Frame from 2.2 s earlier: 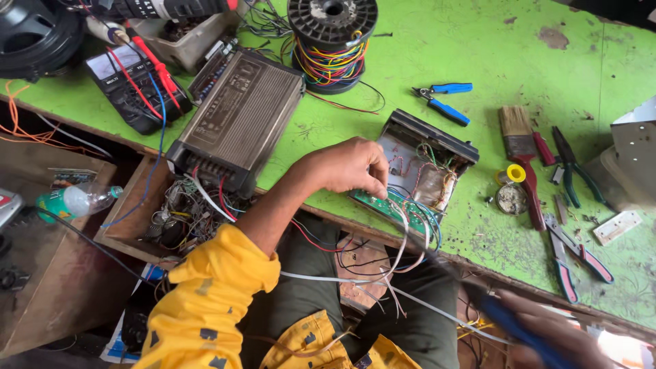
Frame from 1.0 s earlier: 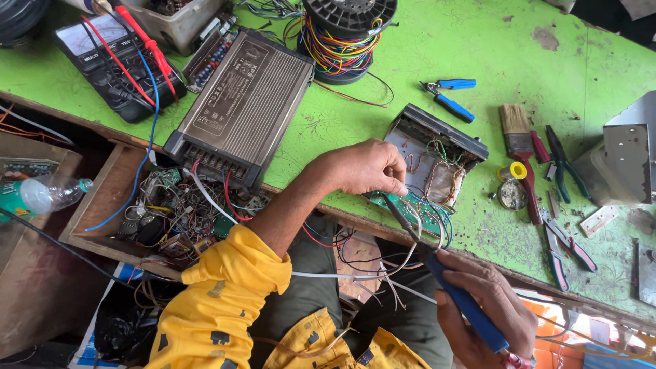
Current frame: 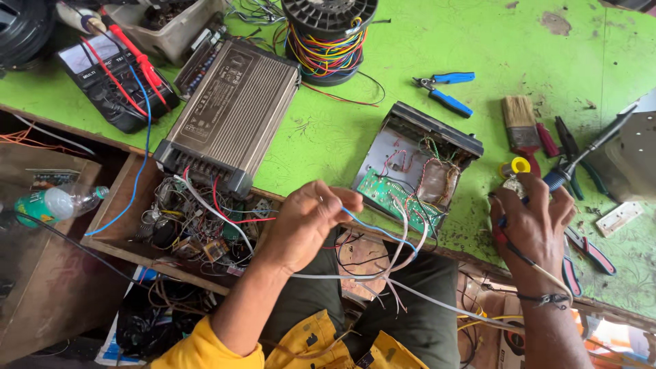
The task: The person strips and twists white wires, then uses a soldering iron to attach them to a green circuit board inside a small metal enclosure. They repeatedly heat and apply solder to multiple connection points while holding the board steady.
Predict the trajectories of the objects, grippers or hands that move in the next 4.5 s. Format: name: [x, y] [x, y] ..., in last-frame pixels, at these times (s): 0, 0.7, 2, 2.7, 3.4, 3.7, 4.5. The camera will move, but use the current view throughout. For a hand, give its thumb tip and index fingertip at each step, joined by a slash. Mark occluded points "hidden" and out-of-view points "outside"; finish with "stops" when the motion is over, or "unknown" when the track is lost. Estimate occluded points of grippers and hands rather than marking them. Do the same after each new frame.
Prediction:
blue-handled soldering iron: [559, 176] [454, 208] [443, 186] [507, 233] [477, 261] [507, 262] [508, 204]
green circuit board: [400, 201] [400, 201] [395, 197] [415, 202] [416, 202] [424, 195] [476, 174]
short blue wire: [379, 230] [369, 258] [376, 249] stops
left hand: [337, 202]/[336, 207] [382, 236]/[384, 241] [373, 177]/[375, 170] [346, 172]/[342, 191] [373, 194]/[368, 208] [388, 177]/[389, 191] [452, 169]/[465, 178]
right hand: [499, 211]/[499, 197] [397, 245]/[401, 233] [407, 233]/[397, 202] [473, 268]/[502, 236] [495, 282]/[495, 269] [538, 291]/[533, 270] [483, 182]/[493, 174]

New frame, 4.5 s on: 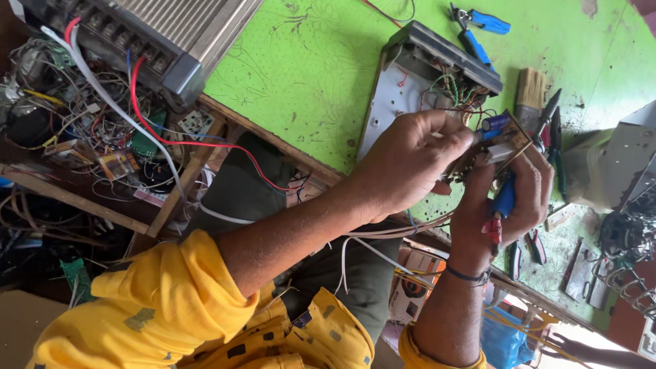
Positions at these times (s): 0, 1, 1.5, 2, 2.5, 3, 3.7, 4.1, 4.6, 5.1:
blue-handled soldering iron: [506, 190] [439, 168] [447, 253] [442, 241] [443, 259] [403, 269] [356, 252] [363, 259] [426, 280] [527, 254]
green circuit board: [487, 149] [413, 160] [416, 170] stops
left hand: [467, 137]/[471, 150] [360, 131]/[364, 140] [358, 148]/[363, 147] [361, 149]/[366, 148] [363, 148]/[365, 146] [364, 148]/[365, 147] [362, 145]/[364, 146] [359, 144]/[360, 145] [358, 134]/[359, 144] [357, 131]/[360, 143]
right hand: [487, 159]/[502, 152] [393, 194]/[404, 176] [469, 286]/[466, 264] [469, 270]/[461, 253] [449, 289]/[456, 271] [388, 298]/[408, 291] [342, 292]/[345, 278] [347, 285]/[359, 283] [406, 288]/[410, 289] [534, 268]/[534, 262]

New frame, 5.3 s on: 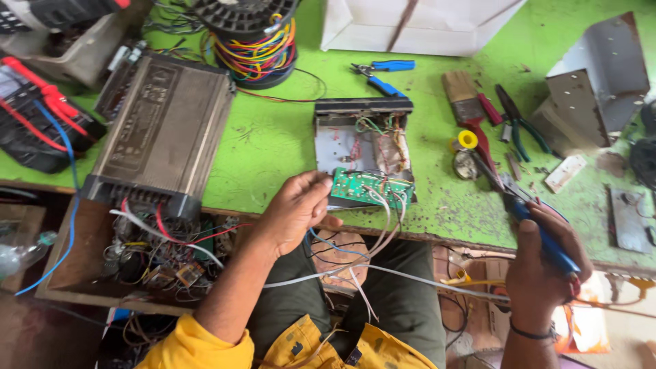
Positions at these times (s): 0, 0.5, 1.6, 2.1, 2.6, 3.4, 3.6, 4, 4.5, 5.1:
blue-handled soldering iron: [521, 210] [450, 255] [436, 245] [432, 256] [420, 269] [574, 315] outside hidden hidden hidden
short blue wire: [337, 248] [337, 248] [337, 248] [337, 248] [337, 248] [337, 248] [337, 248] [337, 248] [346, 253] [356, 259]
left hand: [329, 181]/[337, 186] [340, 180]/[356, 177] [346, 182]/[356, 175] [346, 179]/[357, 185] [345, 177]/[351, 191] [340, 208]/[343, 171] [333, 201]/[322, 182] [329, 193]/[315, 189] [380, 257]/[375, 256] [358, 220]/[383, 228]
right hand: [528, 220]/[530, 214] [499, 278]/[487, 262] [456, 268]/[459, 253] [445, 283]/[453, 265] [432, 297]/[443, 281] [576, 318]/[578, 314] outside unknown

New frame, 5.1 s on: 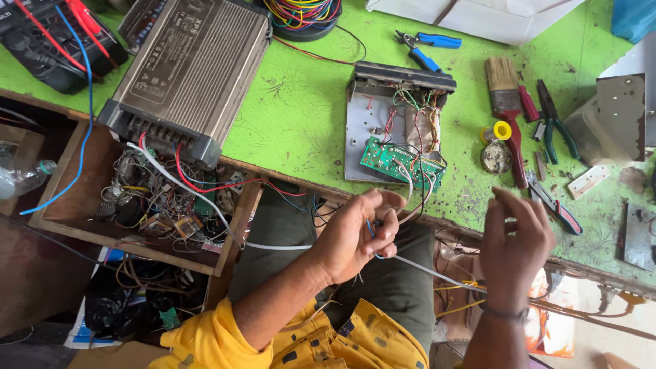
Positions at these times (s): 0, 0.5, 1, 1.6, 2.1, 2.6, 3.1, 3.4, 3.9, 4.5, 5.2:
short blue wire: [371, 232] hidden hidden [345, 244] stops
left hand: [378, 194]/[400, 206] [361, 192]/[386, 201] [391, 233]/[390, 208] [377, 232]/[385, 216] [366, 219]/[371, 198] [357, 199]/[368, 194] [368, 203]/[377, 199] [371, 206]/[377, 206] [368, 213]/[374, 211] [366, 217]/[372, 215] [368, 205]/[375, 203]
right hand: [489, 204]/[493, 195] [380, 246]/[385, 222] [391, 234]/[390, 221] [388, 230]/[391, 221] [379, 213]/[378, 206] [363, 207]/[360, 182] [371, 216]/[373, 188] [376, 216]/[380, 195] [376, 221]/[379, 199] [376, 223]/[373, 207] [373, 208]/[377, 190]

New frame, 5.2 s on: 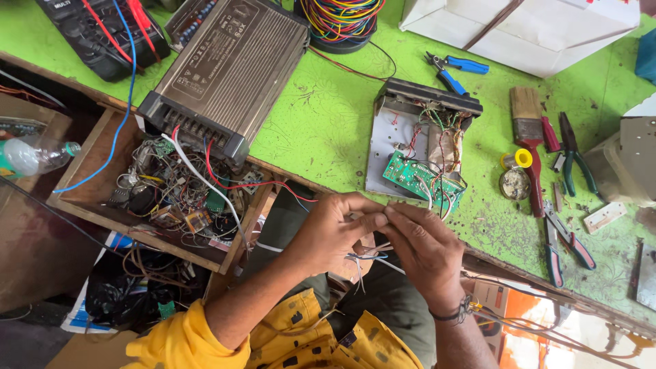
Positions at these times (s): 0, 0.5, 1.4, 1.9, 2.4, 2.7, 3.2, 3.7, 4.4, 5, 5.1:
green circuit board: [423, 181] [414, 176] [465, 165] [461, 170] [460, 163] [458, 165] [457, 166] [447, 160] [453, 161] stops
left hand: [385, 220]/[391, 218] [382, 165]/[409, 149] [495, 112]/[471, 122] [500, 112]/[472, 123] [478, 154]/[478, 115] [480, 158]/[480, 115] [481, 163]/[482, 117] [461, 136]/[456, 113] [386, 150]/[384, 145] [389, 147]/[392, 140] [391, 150]/[391, 144]
right hand: [390, 224]/[396, 206] [444, 194]/[449, 178] [514, 144]/[523, 132] [497, 141]/[502, 131] [498, 140]/[499, 139] [496, 142]/[496, 141] [495, 144]/[497, 143] [512, 144]/[516, 138] [632, 328]/outside outside [652, 329]/outside

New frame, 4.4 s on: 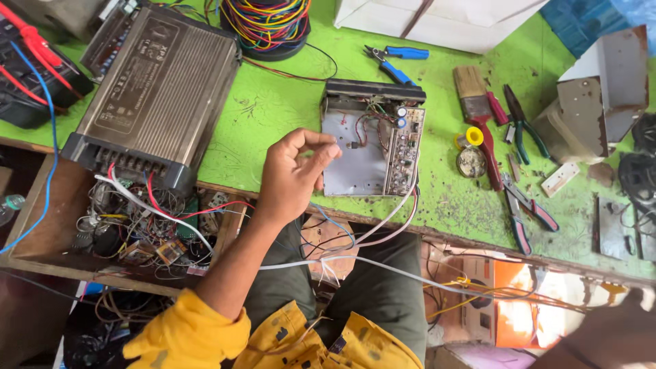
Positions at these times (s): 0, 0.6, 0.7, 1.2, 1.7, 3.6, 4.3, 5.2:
blue-handled soldering iron: hidden hidden outside [547, 215] [425, 226] hidden hidden outside
green circuit board: [404, 151] [404, 151] [404, 151] [404, 151] [404, 151] [404, 151] [404, 151] [419, 142]
small black electronic component: [355, 145] [354, 144] [355, 145] [356, 143] [356, 145] [332, 156] [428, 191] [444, 120]
left hand: [338, 149]/[337, 144] [343, 145]/[345, 138] [345, 148]/[345, 142] [351, 144]/[348, 143] [351, 150]/[348, 150] [326, 160]/[327, 159] [416, 185]/[422, 190] [419, 166]/[399, 138]
right hand: [602, 276]/[628, 279] [627, 280]/[641, 282] [617, 276]/[630, 275] [562, 224]/[570, 221] [432, 247]/[448, 232] unknown

